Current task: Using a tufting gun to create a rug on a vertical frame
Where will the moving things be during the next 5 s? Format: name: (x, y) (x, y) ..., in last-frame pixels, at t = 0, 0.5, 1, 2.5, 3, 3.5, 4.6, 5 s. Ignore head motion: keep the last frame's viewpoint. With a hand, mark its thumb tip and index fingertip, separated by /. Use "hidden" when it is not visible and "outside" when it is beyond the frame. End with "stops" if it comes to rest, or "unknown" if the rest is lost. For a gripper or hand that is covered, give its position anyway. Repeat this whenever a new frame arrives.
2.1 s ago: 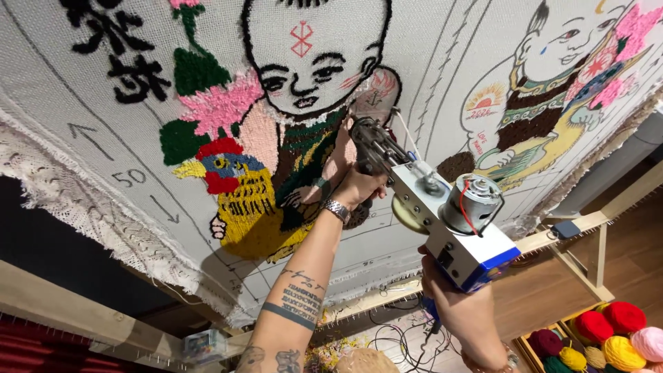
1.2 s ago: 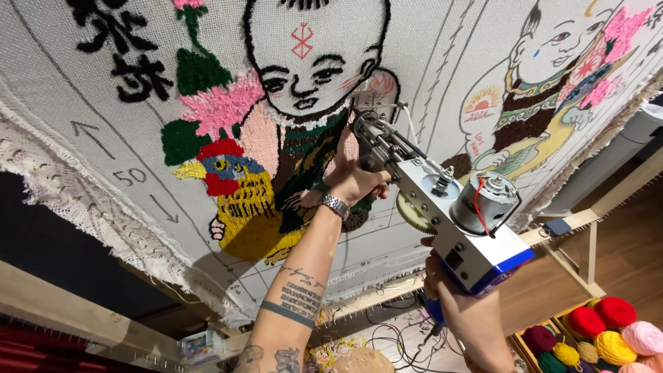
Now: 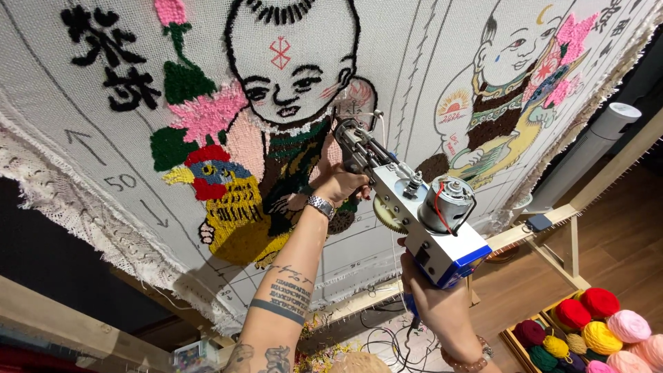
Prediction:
silver and blue tufting gun: (417, 209) (412, 205) (412, 198) (466, 191) (505, 210) (532, 223) (464, 244) (454, 241)
left hand: (373, 177)/(367, 189) (365, 174)/(358, 181) (359, 168)/(353, 170) (397, 177)/(386, 178) (427, 190)/(402, 194) (444, 200)/(427, 206) (403, 241)/(403, 244) (398, 243)/(397, 249)
right hand: (403, 275)/(411, 246) (392, 251)/(391, 244) (391, 242)/(386, 231) (460, 249)/(450, 226) (510, 270)/(489, 252) (539, 287)/(523, 272) (474, 295)/(463, 286) (463, 290)/(458, 286)

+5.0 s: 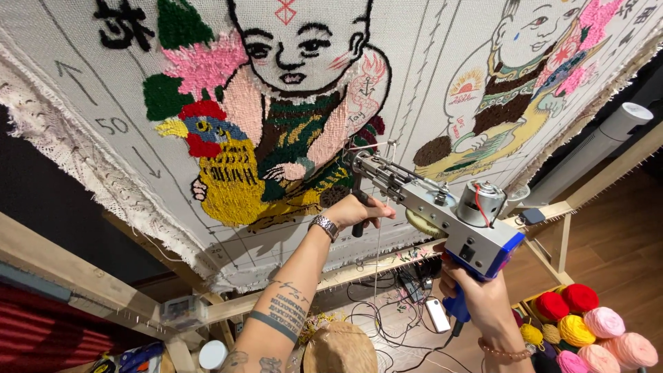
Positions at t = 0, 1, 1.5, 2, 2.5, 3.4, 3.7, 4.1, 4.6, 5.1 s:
silver and blue tufting gun: (445, 214) (447, 210) (422, 206) (391, 202) (390, 191) (388, 185) (391, 180) (400, 189) (464, 205) (449, 220)
left hand: (390, 212)/(388, 219) (393, 211)/(391, 209) (378, 192)/(369, 194) (356, 180)/(351, 177) (358, 169)/(359, 169) (355, 162)/(354, 167) (360, 153)/(357, 156) (361, 161)/(358, 178) (398, 176)/(394, 185) (393, 200)/(385, 202)
right hand: (448, 261)/(444, 257) (450, 256)/(445, 253) (421, 259)/(431, 248) (381, 247)/(394, 225) (380, 238)/(390, 219) (381, 230)/(385, 215) (381, 228)/(385, 212) (384, 241)/(393, 223) (450, 257)/(445, 250) (442, 276)/(436, 260)

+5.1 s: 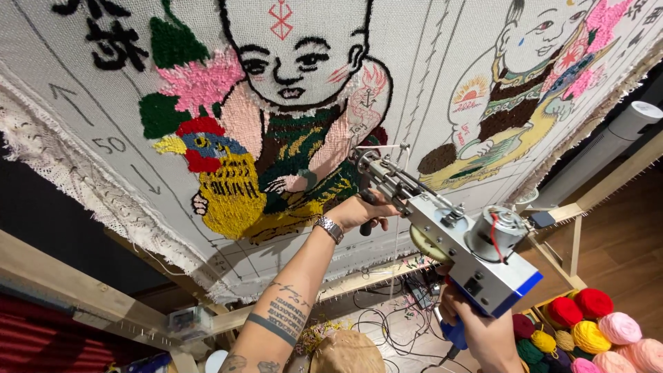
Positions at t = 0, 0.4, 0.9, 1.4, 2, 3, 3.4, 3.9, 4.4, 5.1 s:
silver and blue tufting gun: (456, 233) (444, 237) (421, 222) (395, 207) (400, 202) (407, 177) (412, 170) (418, 170) (486, 203) (463, 242)
left hand: (398, 212)/(389, 214) (393, 221)/(382, 223) (379, 202)/(374, 208) (364, 188)/(359, 192) (361, 177)/(359, 184) (369, 152)/(365, 161) (366, 147)/(363, 156) (372, 133)/(366, 143) (406, 172)/(403, 182) (386, 231)/(394, 228)
right hand: (450, 293)/(444, 275) (442, 293)/(441, 286) (416, 278)/(422, 269) (385, 257)/(392, 239) (390, 247)/(394, 232) (394, 234)/(398, 217) (396, 229)/(401, 211) (399, 238)/(405, 216) (483, 278)/(490, 269) (480, 309)/(470, 295)

